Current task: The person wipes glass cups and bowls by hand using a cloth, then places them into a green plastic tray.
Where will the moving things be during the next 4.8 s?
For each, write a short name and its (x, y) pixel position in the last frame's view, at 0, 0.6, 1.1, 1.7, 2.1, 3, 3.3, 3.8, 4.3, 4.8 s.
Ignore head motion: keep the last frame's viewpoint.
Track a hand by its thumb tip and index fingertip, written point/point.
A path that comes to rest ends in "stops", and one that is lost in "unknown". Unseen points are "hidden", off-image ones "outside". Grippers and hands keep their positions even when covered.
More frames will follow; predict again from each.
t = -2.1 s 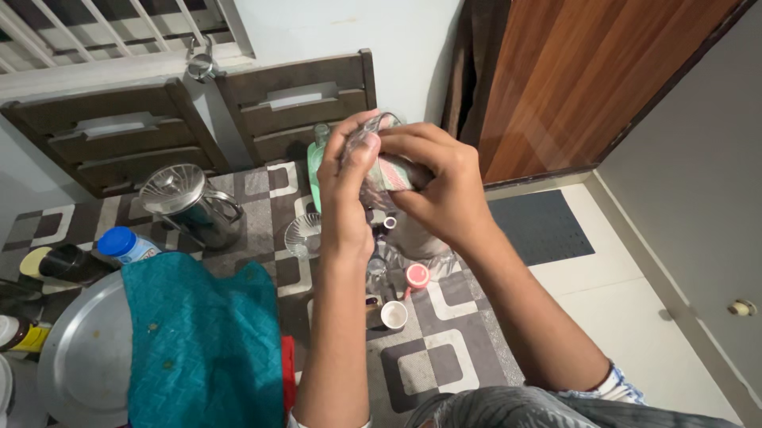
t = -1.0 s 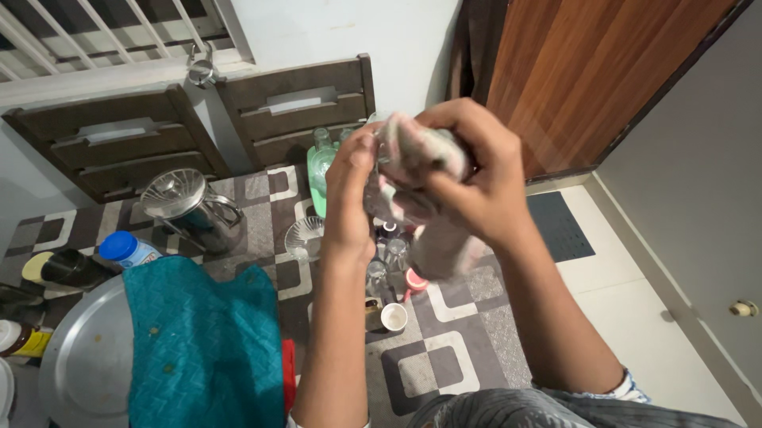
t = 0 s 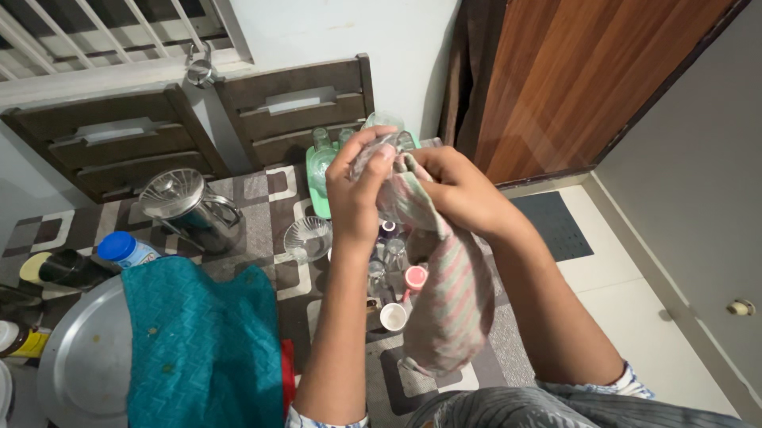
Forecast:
pink and green striped cloth: (443, 262) (418, 191) (419, 220) (454, 244) (418, 190) (399, 145) (416, 162) (430, 244) (421, 185) (422, 227)
dimpled clear glass bowl: (381, 176) (394, 179) (386, 175) (374, 174) (369, 161) (385, 163) (390, 147) (397, 125) (401, 150) (377, 140)
left hand: (386, 152)/(391, 133) (375, 146)/(388, 130) (370, 150)/(381, 135) (343, 146)/(366, 131) (336, 140)/(353, 119) (365, 142)/(384, 124) (385, 139)/(400, 145) (428, 153)/(415, 148) (393, 154)/(393, 150) (393, 168)/(392, 150)
right hand: (402, 182)/(397, 189) (422, 140)/(425, 108) (393, 189)/(380, 153) (433, 178)/(406, 170) (436, 150)/(430, 121) (394, 174)/(383, 130) (429, 135)/(419, 93) (441, 138)/(410, 135) (433, 121)/(417, 102) (431, 151)/(410, 149)

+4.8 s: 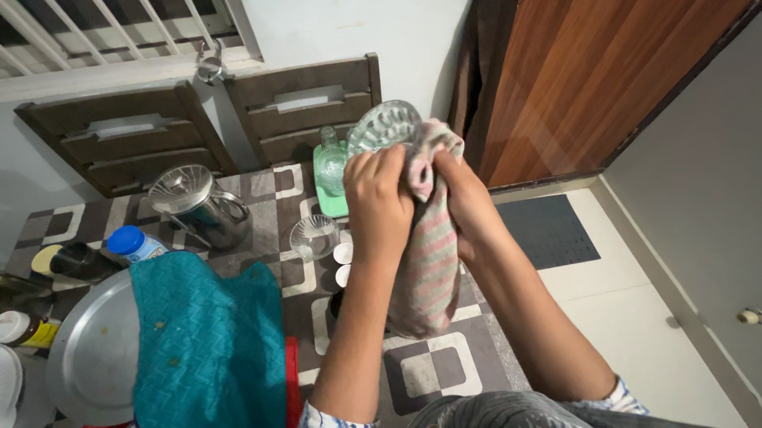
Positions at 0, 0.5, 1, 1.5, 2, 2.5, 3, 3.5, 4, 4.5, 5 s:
pink and green striped cloth: (429, 226) (447, 191) (434, 198) (440, 206) (469, 218) (477, 226) (497, 225) (458, 231) (461, 221) (440, 200) (431, 180)
dimpled clear glass bowl: (386, 138) (341, 143) (322, 140) (318, 115) (351, 148) (344, 158) (325, 164) (320, 159) stops
leaf-patterned clear glass bowl: hidden (375, 179) (375, 179) (375, 179) (375, 179) (375, 179) (375, 179) (359, 180) (365, 169) (364, 162) (366, 129)
left hand: (401, 166)/(401, 148) (326, 145)/(346, 156) (350, 161)/(353, 155) (371, 161)/(366, 144) (376, 176)/(381, 167) (356, 182)/(365, 174) (348, 189)/(345, 172) (366, 207)/(370, 208) (375, 193)/(378, 194) (375, 174)/(379, 173) (355, 157)/(367, 156)
right hand: (440, 150)/(418, 148) (457, 134)/(455, 104) (437, 153)/(436, 125) (442, 158)/(441, 134) (482, 166)/(484, 145) (497, 172)/(496, 151) (524, 172)/(523, 150) (468, 184)/(469, 161) (471, 169)/(470, 149) (447, 155)/(445, 137) (444, 142)/(444, 112)

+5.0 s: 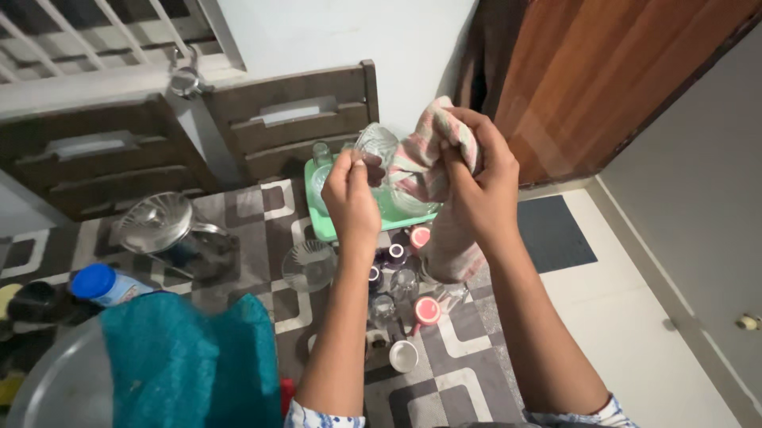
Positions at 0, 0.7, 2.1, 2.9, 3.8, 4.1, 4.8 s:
pink and green striped cloth: (436, 184) (418, 183) (399, 164) (435, 216) (417, 175) (429, 223) (426, 240)
leaf-patterned clear glass bowl: (375, 152) (385, 181) hidden (407, 152) (396, 166) (406, 147) hidden
left hand: (357, 159)/(370, 157) (371, 175)/(388, 166) (369, 173)/(386, 163) (412, 182)/(414, 161) (406, 188)/(399, 145) (420, 183)/(414, 159) (375, 171)/(354, 147)
right hand: (449, 146)/(450, 114) (427, 155)/(426, 117) (390, 183)/(385, 144) (425, 131)/(415, 119) (405, 165)/(400, 132) (446, 114)/(426, 112) (408, 180)/(399, 163)

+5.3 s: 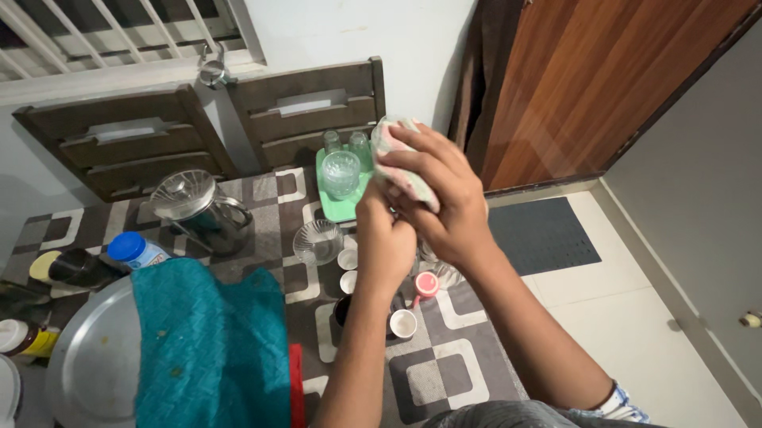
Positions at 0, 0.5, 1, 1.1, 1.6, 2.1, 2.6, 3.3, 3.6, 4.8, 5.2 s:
pink and green striped cloth: (406, 178) (439, 211) (422, 180) (411, 192) (432, 215) (421, 215) (430, 234) (416, 206) (432, 223) (421, 227) (441, 191)
leaf-patterned clear glass bowl: (395, 178) (422, 170) (404, 174) (402, 176) (415, 146) (400, 139) (397, 156) (389, 157) (379, 165) (398, 177) (399, 190)
left hand: (409, 197)/(407, 176) (435, 193)/(430, 173) (414, 190)/(407, 156) (409, 194)/(403, 150) (420, 179)/(420, 162) (412, 171)/(408, 155) (376, 180)/(377, 159) (382, 169)/(365, 141) (358, 167)/(355, 147) (360, 170)/(384, 153) (361, 162)/(385, 146)
right hand: (391, 190)/(387, 156) (439, 134)/(422, 120) (408, 180)/(411, 145) (393, 201)/(393, 169) (454, 108)/(426, 106) (434, 168)/(435, 151) (453, 138)/(438, 128) (400, 212)/(401, 179) (424, 228)/(413, 182) (423, 226)/(401, 205) (440, 171)/(448, 133)

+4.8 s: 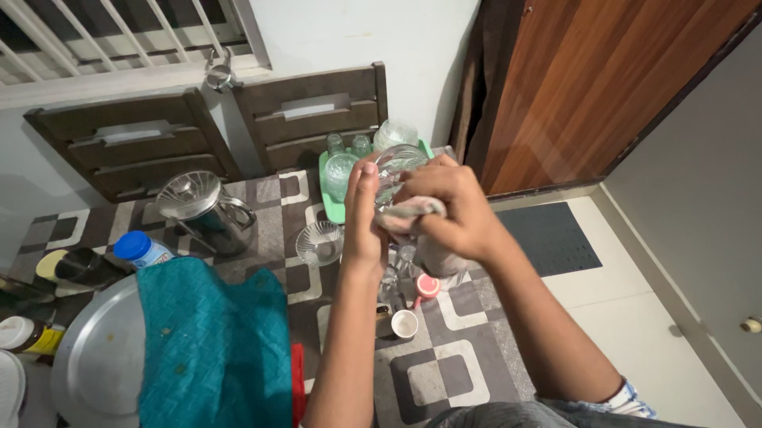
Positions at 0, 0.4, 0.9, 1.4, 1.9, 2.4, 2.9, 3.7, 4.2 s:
pink and green striped cloth: (423, 226) (442, 190) (414, 196) (411, 267) (449, 249) (441, 208) (445, 214) (437, 224) (427, 197)
leaf-patterned clear glass bowl: (400, 177) (401, 190) (397, 185) (400, 191) (395, 191) (414, 203) (422, 210) (421, 183) (409, 151)
left hand: (364, 171)/(387, 155) (364, 162)/(388, 148) (372, 164)/(391, 151) (375, 172)/(386, 161) (363, 170)/(382, 155) (389, 178)/(407, 160) (394, 185)/(414, 164) (399, 178)/(399, 153) (387, 151)/(384, 113)
right hand: (424, 225)/(403, 205) (441, 171)/(449, 134) (401, 202)/(394, 162) (393, 218)/(394, 195) (462, 183)/(441, 166) (438, 198)/(449, 155) (443, 200)/(456, 159) (426, 210)/(426, 166) (412, 170)/(423, 125)

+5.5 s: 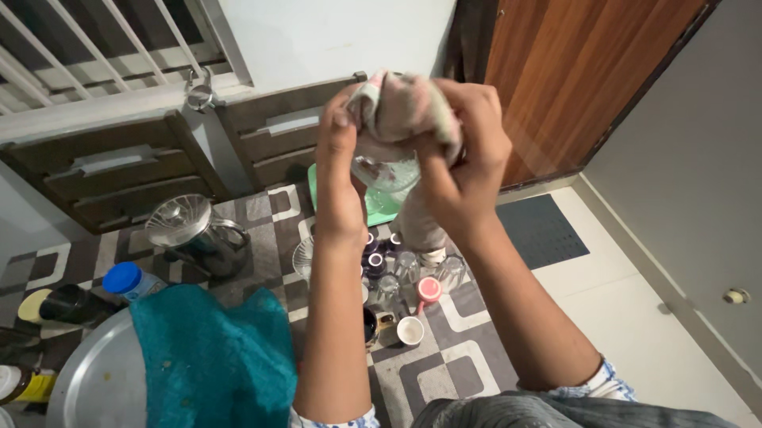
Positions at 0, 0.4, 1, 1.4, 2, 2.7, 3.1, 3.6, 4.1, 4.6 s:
pink and green striped cloth: (411, 137) (407, 174) (412, 215) (390, 201) (435, 202) (414, 161) (405, 205) (433, 181) (395, 197) (431, 260)
leaf-patterned clear glass bowl: (387, 145) (384, 127) (385, 162) (378, 162) (389, 151) (393, 137) (384, 133) (393, 155) (389, 144) (380, 170)
left hand: (338, 118)/(365, 87) (370, 120)/(374, 96) (348, 142)/(359, 126) (345, 154)/(361, 142) (362, 131)/(358, 118) (344, 125)/(366, 102) (340, 122)/(353, 106) (351, 129)/(372, 121) (331, 133)/(361, 131) (335, 145)/(353, 135)
right hand: (426, 131)/(431, 86) (375, 163)/(382, 117) (414, 147)/(422, 131) (372, 195)/(363, 157) (436, 175)/(413, 143) (397, 140)/(412, 103) (385, 200)/(372, 162) (450, 134)/(475, 100) (378, 193)/(367, 161) (420, 210)/(408, 204)

